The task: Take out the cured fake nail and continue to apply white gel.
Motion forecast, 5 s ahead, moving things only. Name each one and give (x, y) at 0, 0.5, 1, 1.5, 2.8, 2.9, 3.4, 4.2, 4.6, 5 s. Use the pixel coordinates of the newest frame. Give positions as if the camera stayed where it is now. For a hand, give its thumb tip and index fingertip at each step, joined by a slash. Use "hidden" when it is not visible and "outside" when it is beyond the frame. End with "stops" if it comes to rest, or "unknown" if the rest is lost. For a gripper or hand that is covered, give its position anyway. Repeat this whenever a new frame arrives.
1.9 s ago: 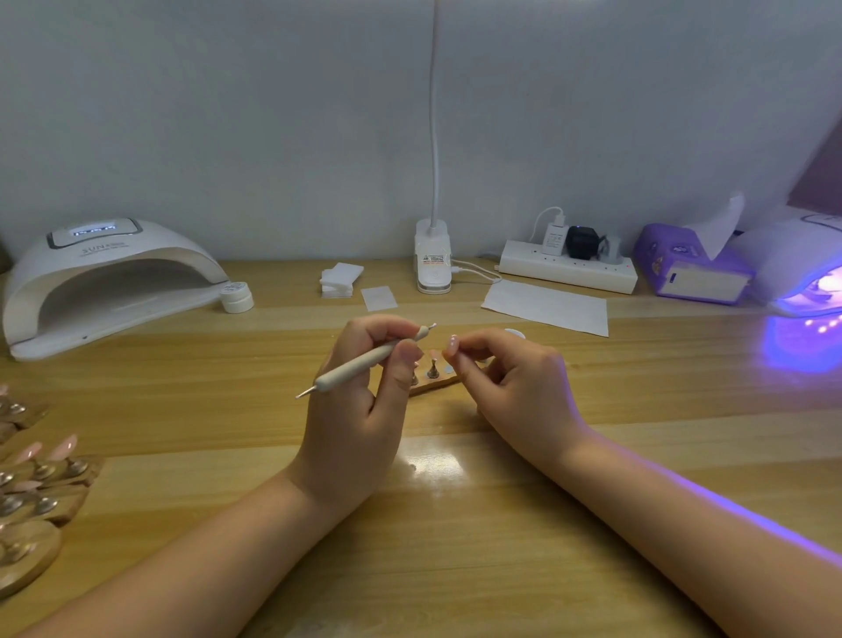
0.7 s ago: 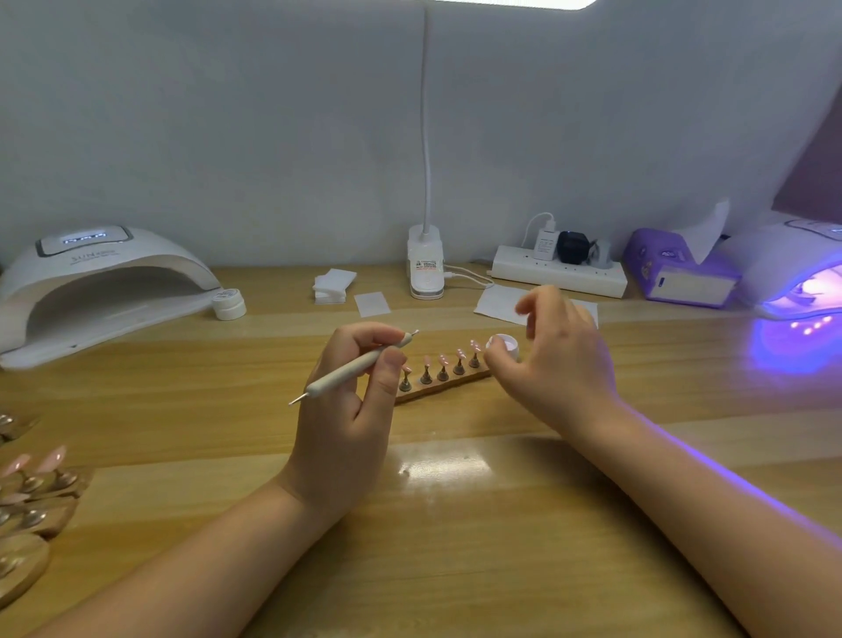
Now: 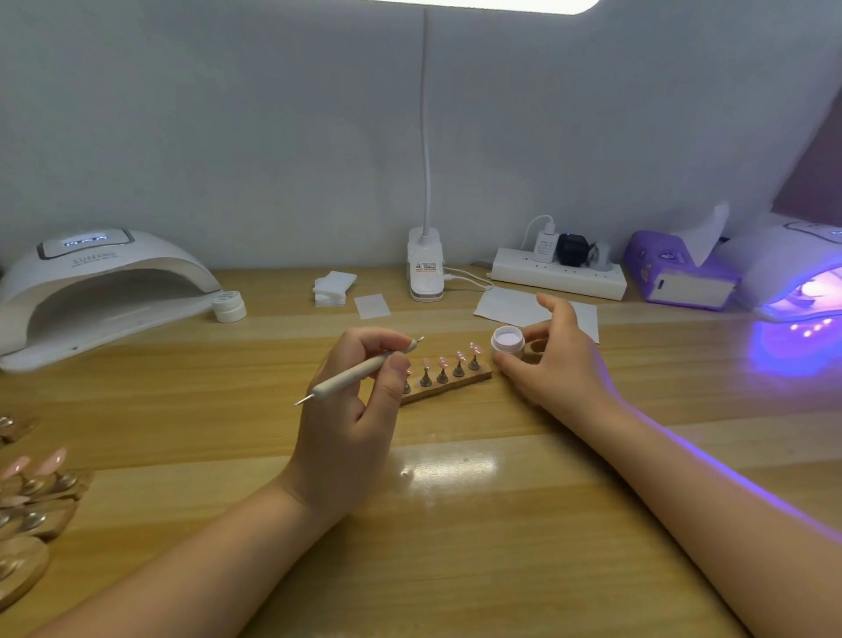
white double-ended dotting tool: (359, 372) (366, 357) (361, 352) (357, 351) (358, 359) (343, 347) (328, 307) (320, 339) stops
small open jar of white gel: (508, 342) (445, 360) (428, 374) (429, 372) (431, 371) (431, 371) (433, 369) (513, 331) (513, 348) (512, 345)
left hand: (399, 355)/(410, 341) (406, 344)/(418, 344) (398, 345)/(404, 355) (397, 342)/(402, 349) (398, 348)/(406, 345) (386, 338)/(392, 329) (346, 282)/(362, 302) (345, 323)/(361, 344) stops
right hand: (492, 347)/(535, 287) (436, 388)/(461, 302) (423, 402)/(440, 317) (424, 400)/(441, 318) (424, 400)/(443, 324) (425, 400)/(444, 323) (425, 399)/(449, 323) (495, 333)/(533, 295) (501, 350)/(529, 315) (505, 338)/(521, 313)

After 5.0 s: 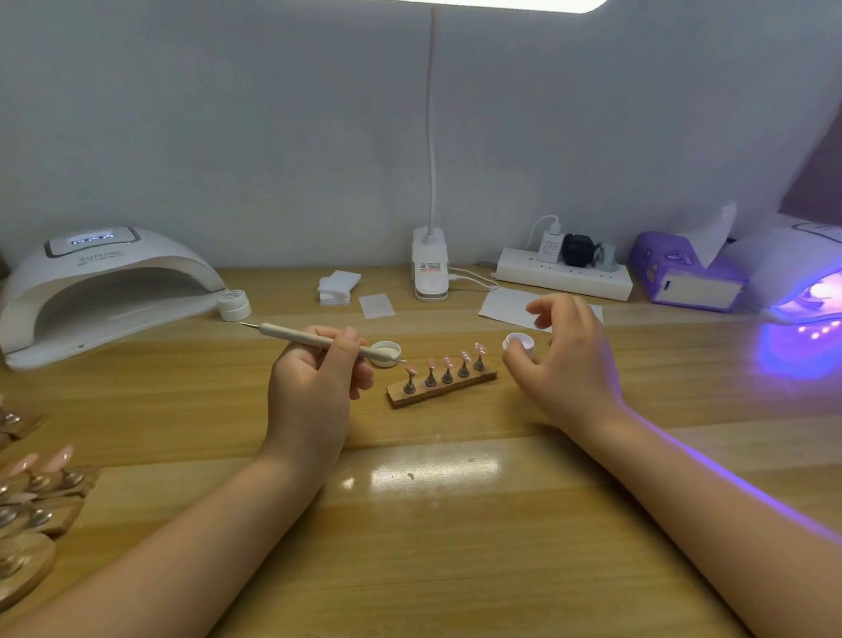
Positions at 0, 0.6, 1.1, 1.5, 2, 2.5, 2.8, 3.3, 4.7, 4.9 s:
white double-ended dotting tool: (324, 342) (328, 345) (334, 345) (342, 345) (364, 361) (369, 366) stops
left hand: (348, 327)/(364, 346) (355, 331)/(372, 348) (363, 333)/(376, 349) (376, 331)/(385, 342) (404, 346)/(415, 341) (408, 352)/(419, 348) (409, 353)/(420, 348) (406, 350)/(418, 344) (412, 354)/(424, 351) (412, 354)/(424, 352)
right hand: (511, 339)/(527, 313) (449, 374)/(443, 364) (446, 367)/(447, 372) (452, 362)/(448, 369) (442, 370)/(437, 364) (443, 372)/(433, 364) (443, 372)/(434, 362) (442, 370)/(432, 362) (446, 370)/(437, 357) (447, 369)/(438, 357)

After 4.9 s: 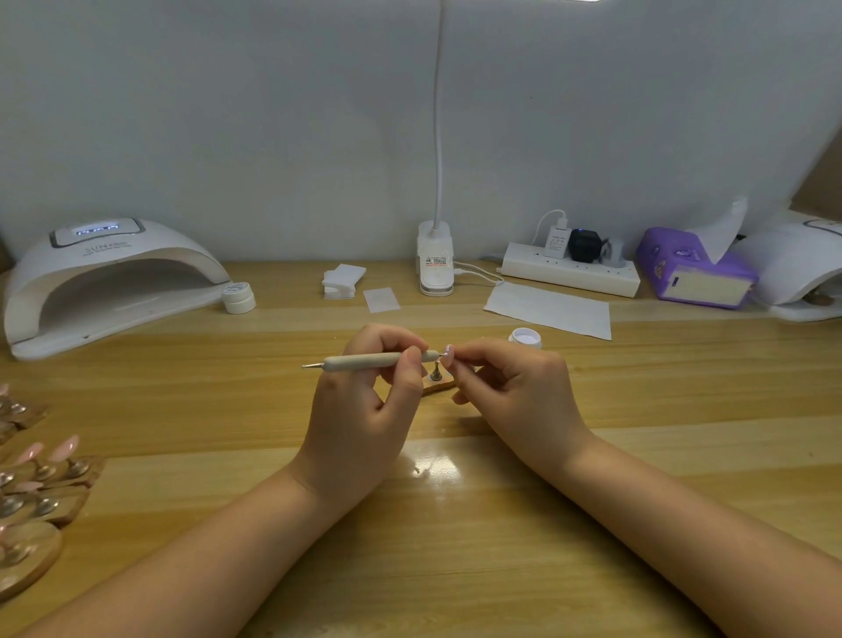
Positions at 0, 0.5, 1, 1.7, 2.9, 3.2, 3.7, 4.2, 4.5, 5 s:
white double-ended dotting tool: (375, 360) (362, 357) (373, 362) (374, 363) (377, 334) (381, 343) (384, 347) (384, 350) (373, 346) (379, 350)
left hand: (420, 347)/(431, 344) (411, 338)/(420, 333) (417, 349)/(429, 347) (418, 351)/(430, 348) (420, 330)/(420, 335) (423, 338)/(422, 340) (424, 338)/(423, 338) (426, 342)/(424, 340) (412, 335)/(418, 333) (420, 341)/(425, 337)

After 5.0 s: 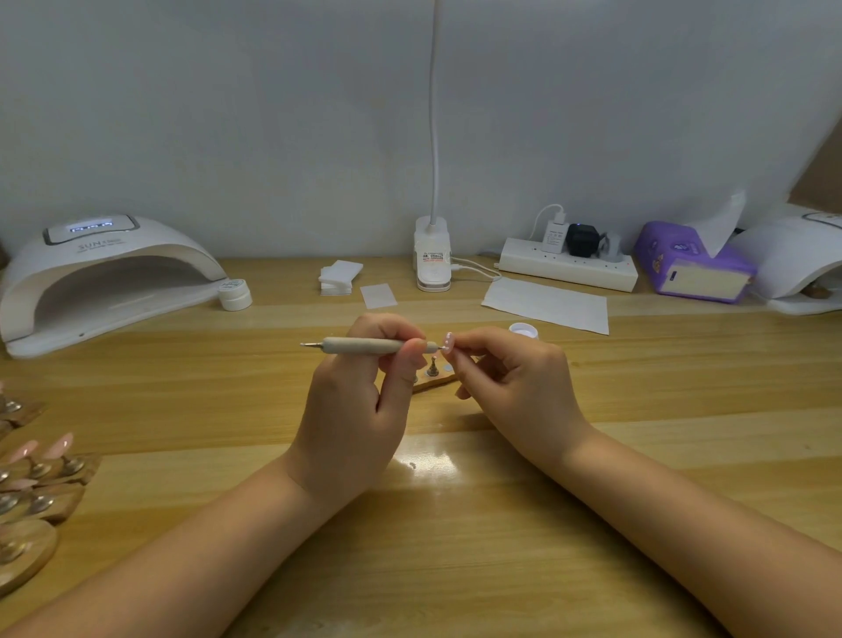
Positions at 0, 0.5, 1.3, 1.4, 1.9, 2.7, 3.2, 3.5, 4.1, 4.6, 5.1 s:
white double-ended dotting tool: (374, 346) (364, 347) (358, 348) (359, 348) (367, 351) (358, 348) (356, 345) (353, 339) (378, 349) (381, 350) (353, 330)
small open jar of white gel: (522, 332) (522, 332) (522, 332) (522, 332) (522, 332) (521, 339) (524, 331) (476, 340) (443, 363) stops
pink fake nail with white dots on metal stand: (449, 342) (451, 341) (451, 358) stops
left hand: (414, 337)/(420, 333) (410, 332)/(416, 325) (397, 332)/(406, 322) (397, 331)/(406, 322) (403, 337)/(411, 328) (397, 335)/(406, 327) (396, 334)/(404, 326) (395, 327)/(404, 321) (417, 345)/(419, 345) (420, 346)/(422, 346) (391, 321)/(399, 332)
right hand: (453, 352)/(446, 342) (454, 349)/(447, 339) (452, 356)/(447, 360) (453, 360)/(446, 362) (452, 358)/(452, 364) (509, 354)/(531, 301) (510, 338)/(542, 294) (465, 365)/(485, 303) (437, 394)/(453, 332) stops

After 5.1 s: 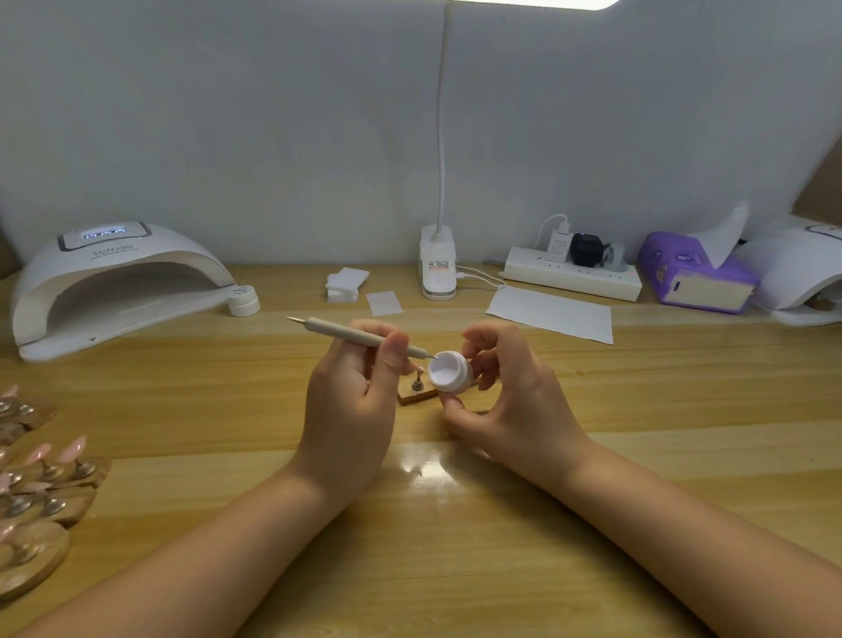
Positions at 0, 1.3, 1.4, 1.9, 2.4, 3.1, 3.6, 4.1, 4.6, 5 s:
small open jar of white gel: (450, 371) (447, 365) (449, 364) (451, 360) (452, 359) (523, 318) (521, 348) stops
left hand: (400, 329)/(408, 341) (377, 316)/(397, 338) (375, 319)/(399, 340) (368, 332)/(393, 341) (370, 324)/(396, 338) (373, 324)/(388, 325) (380, 331)/(395, 336) (378, 333)/(393, 339) (385, 339)/(405, 345) (386, 338)/(404, 344)
right hand: (442, 402)/(458, 338) (439, 394)/(462, 335) (439, 394)/(462, 334) (439, 387)/(468, 335) (438, 386)/(469, 334) (507, 329)/(549, 298) (510, 354)/(543, 320) (460, 369)/(470, 378) (457, 364)/(474, 381) (440, 374)/(438, 374)

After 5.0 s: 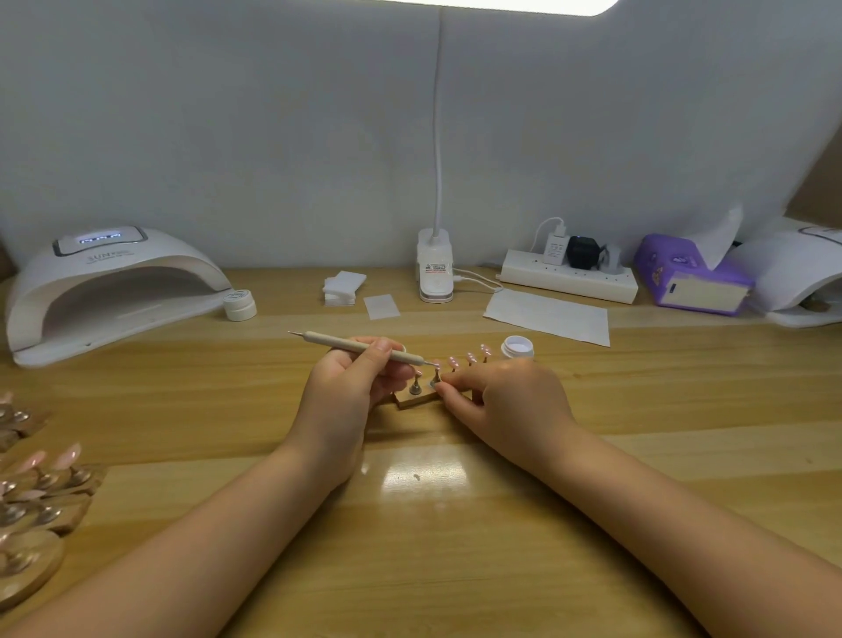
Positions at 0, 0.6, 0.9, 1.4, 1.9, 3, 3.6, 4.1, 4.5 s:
white double-ended dotting tool: (364, 349) (368, 349) (367, 347) (327, 265) (345, 342) (363, 366) (363, 370) (351, 369) (359, 376)
pink fake nail on metal stand: (437, 374) (440, 378) (460, 367) (465, 320) (449, 356) (437, 377) (436, 376) (441, 370) (450, 361)
left hand: (384, 342)/(401, 348) (386, 343)/(404, 346) (392, 341)/(407, 351) (392, 250)/(396, 264) (402, 324)/(405, 326) (411, 350)/(417, 358) (411, 357)/(420, 360) (402, 351)/(405, 343) (408, 354)/(417, 340)
right hand: (438, 378)/(435, 377) (441, 374)/(435, 378) (458, 371)/(456, 378) (461, 327)/(454, 320) (447, 363)/(441, 360) (438, 382)/(431, 374) (436, 383)/(429, 373) (439, 376)/(431, 369) (451, 364)/(446, 352)

